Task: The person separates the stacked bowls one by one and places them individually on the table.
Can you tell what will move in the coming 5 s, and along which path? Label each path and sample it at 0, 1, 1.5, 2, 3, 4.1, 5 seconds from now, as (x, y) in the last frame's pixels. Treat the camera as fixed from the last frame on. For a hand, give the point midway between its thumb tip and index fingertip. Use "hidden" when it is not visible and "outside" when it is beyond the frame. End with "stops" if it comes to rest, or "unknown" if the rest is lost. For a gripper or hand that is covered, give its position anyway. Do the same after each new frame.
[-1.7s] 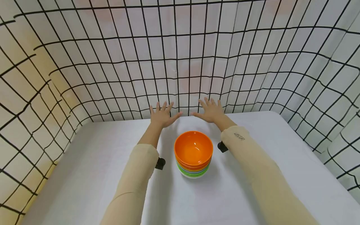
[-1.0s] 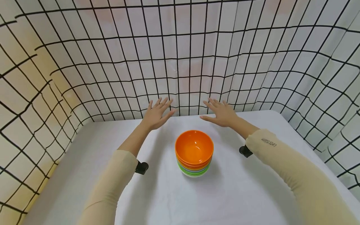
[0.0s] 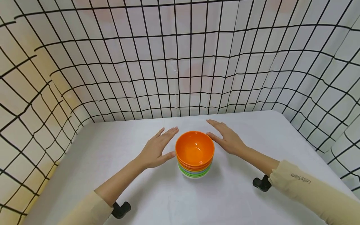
orange plastic bowl: (195, 149) (195, 149) (195, 149) (195, 149) (195, 148) (195, 148) (201, 142)
left hand: (180, 140) (191, 148) stops
right hand: (209, 128) (205, 138) (201, 148) (201, 147) (201, 148) (200, 147) (206, 140)

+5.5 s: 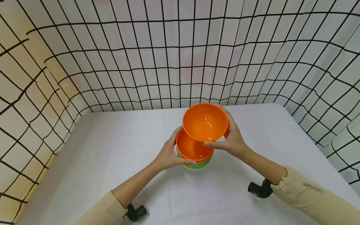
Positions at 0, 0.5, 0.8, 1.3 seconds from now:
orange plastic bowl: (205, 122) (198, 106) (189, 95) (180, 95)
right hand: (211, 123) (202, 107) (195, 95) (185, 96)

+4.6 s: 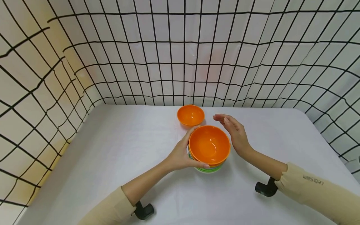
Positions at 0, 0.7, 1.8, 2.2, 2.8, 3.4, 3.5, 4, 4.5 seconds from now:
orange plastic bowl: (209, 145) (209, 145) (210, 145) (210, 145) (210, 145) (210, 145) (210, 145) (212, 141) (214, 136)
right hand: (221, 118) (215, 143) (213, 144) (214, 145) (214, 144) (215, 144) (215, 144) (217, 140) (219, 136)

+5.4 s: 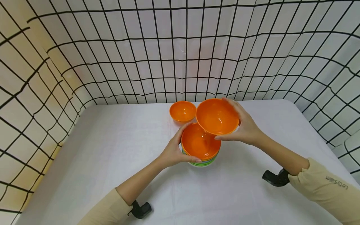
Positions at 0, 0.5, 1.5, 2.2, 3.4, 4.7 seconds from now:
orange plastic bowl: (217, 117) (222, 108) (217, 109) (216, 113) (217, 113) (216, 116)
right hand: (221, 117) (226, 107) (222, 108) (221, 112) (224, 111) (219, 117)

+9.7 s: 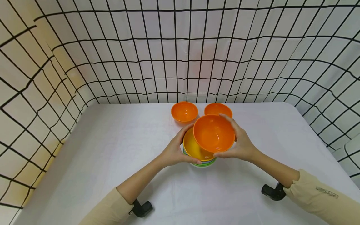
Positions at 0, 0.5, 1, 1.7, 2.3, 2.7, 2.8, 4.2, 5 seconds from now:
orange plastic bowl: (214, 134) (226, 129) (230, 128) (243, 121) (249, 116) (252, 114) (252, 114) (250, 113) (249, 115)
right hand: (219, 134) (231, 129) (236, 128) (246, 122) (254, 116) (256, 113) (257, 113) (256, 111) (255, 115)

